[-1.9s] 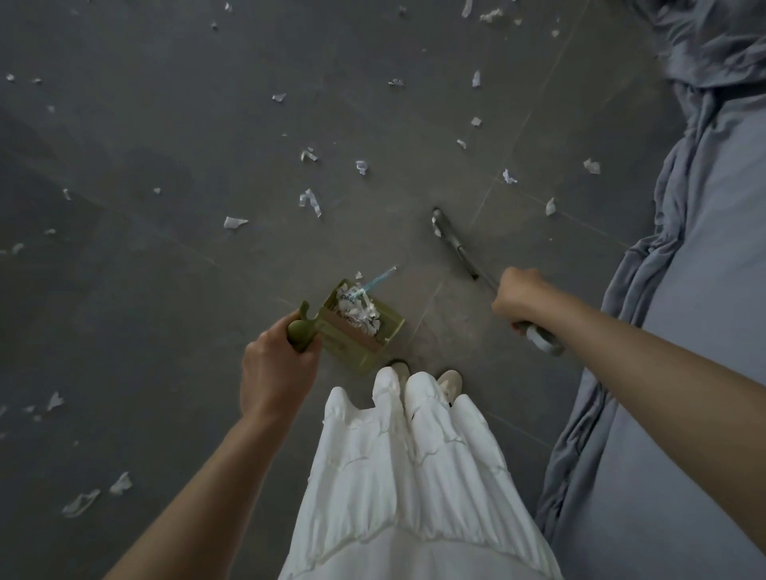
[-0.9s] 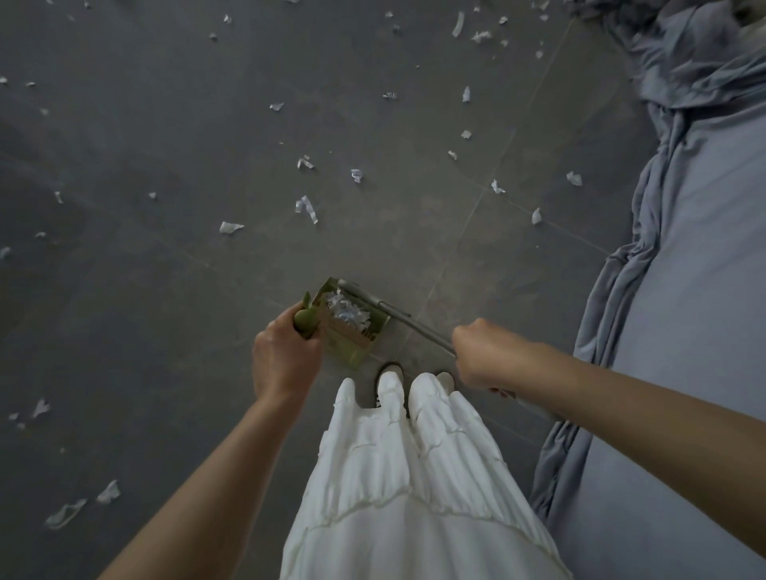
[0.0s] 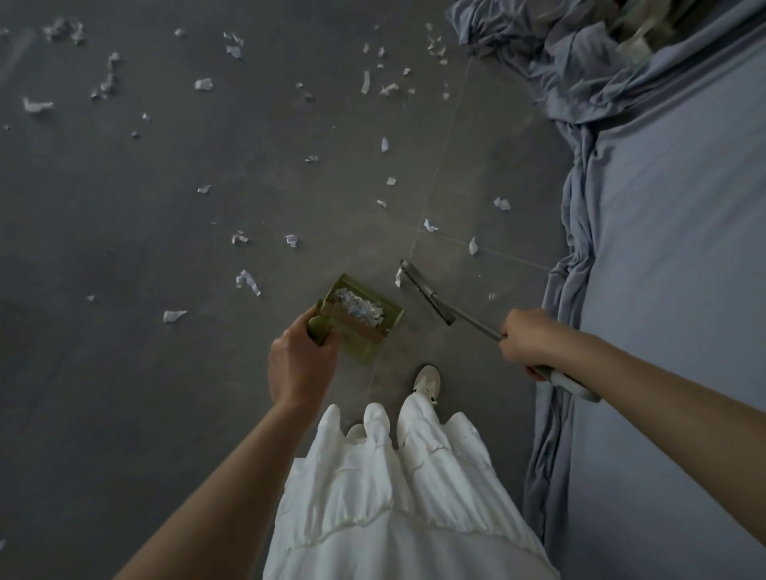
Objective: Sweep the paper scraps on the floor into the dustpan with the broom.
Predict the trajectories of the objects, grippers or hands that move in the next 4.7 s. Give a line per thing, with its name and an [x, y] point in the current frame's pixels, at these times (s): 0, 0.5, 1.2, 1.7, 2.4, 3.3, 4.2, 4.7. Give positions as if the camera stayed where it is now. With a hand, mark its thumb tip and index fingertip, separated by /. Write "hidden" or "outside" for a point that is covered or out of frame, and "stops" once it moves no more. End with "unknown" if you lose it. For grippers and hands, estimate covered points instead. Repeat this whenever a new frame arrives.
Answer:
green long-handled dustpan: [349, 328] [426, 251] [400, 167] [411, 143] [442, 141] [385, 133] [389, 145] [386, 145]
gray broom: [469, 319] [557, 265] [486, 171] [543, 131] [526, 109] [448, 56] [474, 98] [446, 128]
pile of white paper scraps: [359, 307] [446, 220] [416, 129] [427, 102] [459, 96] [391, 88] [397, 101] [394, 103]
left hand: [331, 327]/[331, 312] [401, 244]/[395, 239] [375, 169]/[374, 170] [389, 144]/[389, 144] [417, 146]/[408, 140] [362, 141]/[350, 135] [356, 144]/[353, 146] [363, 141]/[363, 143]
right hand: [509, 341]/[517, 359] [596, 284]/[597, 295] [512, 187]/[511, 188] [567, 147]/[568, 150] [549, 124]/[552, 128] [472, 66]/[478, 73] [511, 104]/[520, 112] [484, 136]/[490, 144]

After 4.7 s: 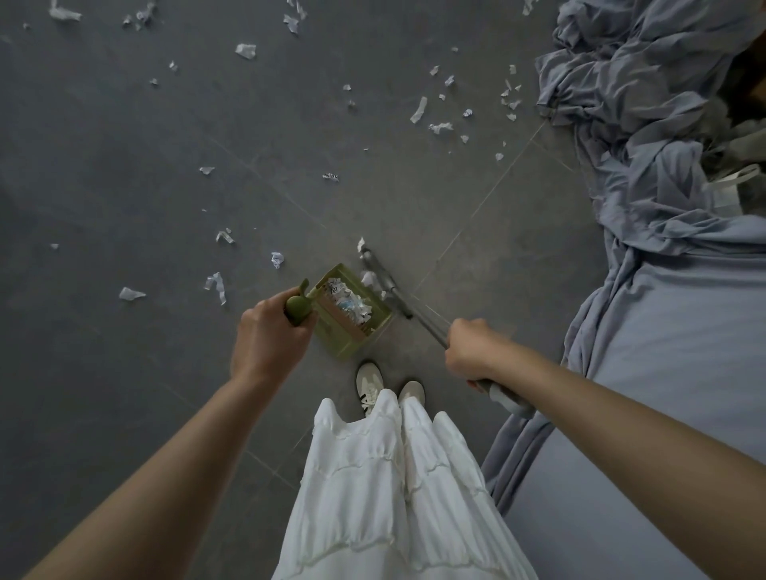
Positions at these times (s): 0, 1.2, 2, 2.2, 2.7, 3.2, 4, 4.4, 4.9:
green long-handled dustpan: [337, 321] [420, 220] [520, 81] [507, 56] [416, 10] outside outside outside outside
gray broom: [421, 319] [561, 242] [635, 165] [612, 159] [490, 126] [476, 66] [511, 4] outside outside
pile of white paper scraps: [349, 300] [430, 202] [531, 64] [521, 39] outside outside outside outside outside
left hand: [309, 310]/[310, 310] [394, 207]/[393, 202] [487, 61]/[475, 61] [478, 33]/[469, 35] outside outside outside outside outside
right hand: [459, 352]/[462, 368] [600, 271]/[606, 291] [655, 194]/[660, 187] [621, 196]/[624, 189] [489, 152]/[482, 142] [493, 88]/[493, 76] [535, 21]/[533, 13] outside outside

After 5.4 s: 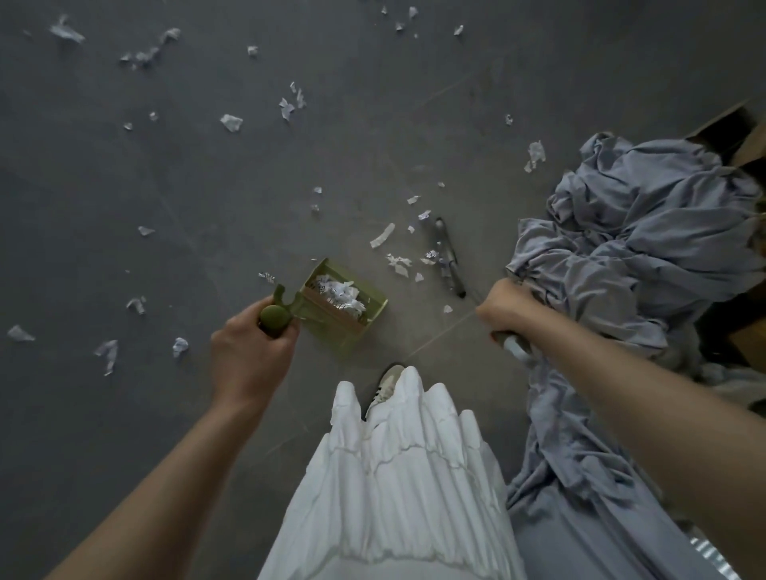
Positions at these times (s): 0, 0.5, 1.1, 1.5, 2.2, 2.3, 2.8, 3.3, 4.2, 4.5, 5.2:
green long-handled dustpan: [330, 313] [289, 408] [291, 422] [312, 384] [311, 367] [312, 367] [329, 367] [408, 316] [503, 144] [499, 88] [506, 10]
gray broom: [458, 280] [472, 335] [439, 353] [456, 277] [413, 322] [402, 341] [428, 345] [500, 313] [626, 135] [641, 85] outside
pile of white paper scraps: [340, 294] [300, 387] [300, 399] [319, 362] [318, 346] [319, 345] [337, 346] [413, 298] [512, 126] [507, 72] outside
left hand: [295, 313]/[289, 299] [247, 417]/[241, 398] [255, 432]/[250, 417] [276, 398]/[271, 388] [293, 365]/[289, 350] [298, 368]/[293, 350] [306, 365]/[303, 363] [376, 317]/[372, 326] [474, 144]/[467, 147] [470, 92]/[463, 93] [484, 25]/[476, 32]
right hand: [488, 309]/[496, 317] [496, 378]/[504, 386] [477, 369]/[475, 373] [487, 304]/[487, 317] [464, 351]/[465, 363] [463, 366]/[467, 380] [476, 383]/[474, 380] [568, 336]/[567, 348] [669, 150]/[661, 155] [673, 92]/[671, 86] [646, 4]/[649, 10]

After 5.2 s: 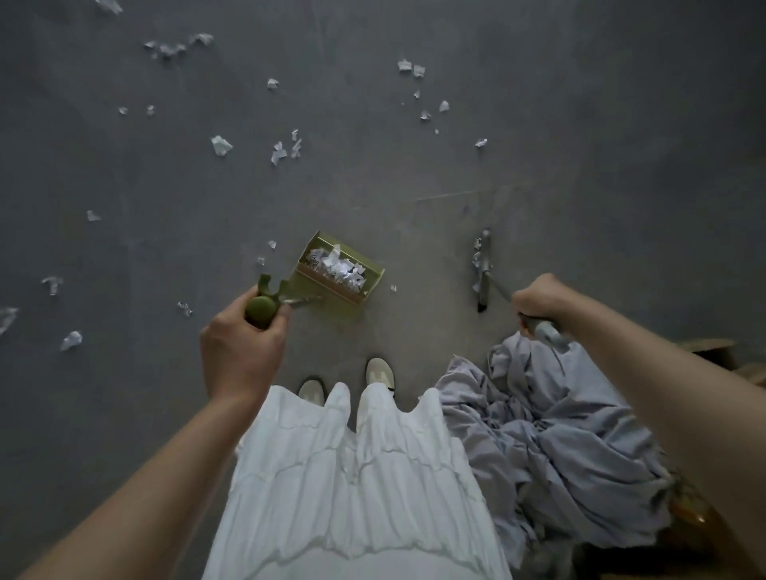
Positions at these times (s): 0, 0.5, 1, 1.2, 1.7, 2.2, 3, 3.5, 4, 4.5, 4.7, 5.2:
green long-handled dustpan: [329, 287] [257, 337] [151, 441] [105, 478] outside outside outside outside outside outside outside outside
gray broom: [496, 285] [393, 296] [255, 340] [194, 365] [85, 395] [108, 348] outside outside outside outside outside outside
pile of white paper scraps: [337, 268] [258, 315] [146, 417] [99, 454] outside outside outside outside outside outside outside outside
left hand: [286, 302]/[278, 303] [215, 363]/[205, 366] [112, 478]/[106, 492] [64, 519]/[59, 530] outside outside outside outside outside outside outside outside
right hand: [520, 315]/[519, 323] [419, 317]/[421, 328] [287, 350]/[291, 359] [227, 369]/[230, 374] [126, 386]/[121, 392] [126, 353]/[134, 350] outside/[10, 318] [26, 338]/[23, 336] outside [3, 342]/[8, 343] outside outside

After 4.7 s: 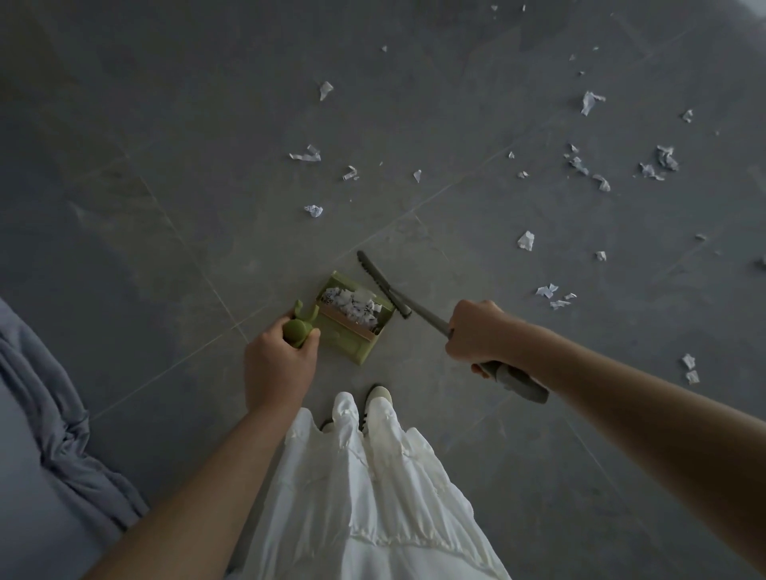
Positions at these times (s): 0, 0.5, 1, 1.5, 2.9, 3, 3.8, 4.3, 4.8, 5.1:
green long-handled dustpan: [345, 326] [368, 256] [350, 159] [315, 80] [176, 35] [186, 19] outside outside outside outside
gray broom: [425, 315] [486, 259] [472, 177] [409, 80] [312, 43] [316, 22] outside outside outside outside
pile of white paper scraps: [353, 307] [378, 236] [357, 140] [317, 60] [161, 12] outside outside outside outside outside
left hand: [315, 326]/[303, 323] [339, 260]/[325, 255] [315, 163]/[304, 162] [278, 90]/[266, 93] [147, 43]/[136, 63] [157, 28]/[146, 51] outside outside outside outside
right hand: [462, 339]/[461, 343] [518, 279]/[518, 288] [497, 186]/[493, 179] [428, 90]/[429, 87] [356, 12]/[363, 28] outside/[363, 5] outside outside outside outside

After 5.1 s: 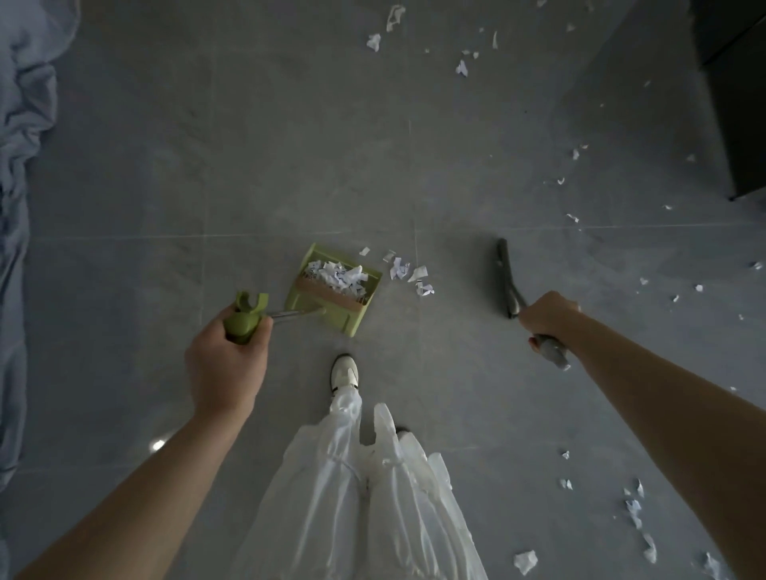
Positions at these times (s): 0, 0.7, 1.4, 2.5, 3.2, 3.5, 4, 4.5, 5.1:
green long-handled dustpan: [327, 300] [280, 245] [311, 216] [310, 255] [290, 248] [286, 245] [288, 241] [288, 198] [242, 153]
gray broom: [517, 298] [388, 227] [408, 215] [414, 243] [379, 207] [370, 225] [358, 260] [383, 210] [387, 218]
pile of white paper scraps: [336, 277] [293, 226] [323, 200] [323, 239] [301, 226] [298, 223] [297, 218] [296, 175] [249, 131]
left hand: [264, 315]/[249, 305] [237, 243]/[231, 236] [274, 216]/[270, 209] [265, 255]/[259, 245] [243, 256]/[233, 242] [244, 250]/[234, 237] [257, 247]/[248, 241] [252, 204]/[243, 198] [213, 164]/[195, 159]
right hand: [527, 313]/[535, 327] [410, 248]/[410, 251] [433, 237]/[434, 244] [435, 276]/[438, 280] [405, 243]/[409, 239] [398, 257]/[402, 251] [403, 293]/[402, 292] [421, 243]/[426, 248] [428, 240]/[431, 249]

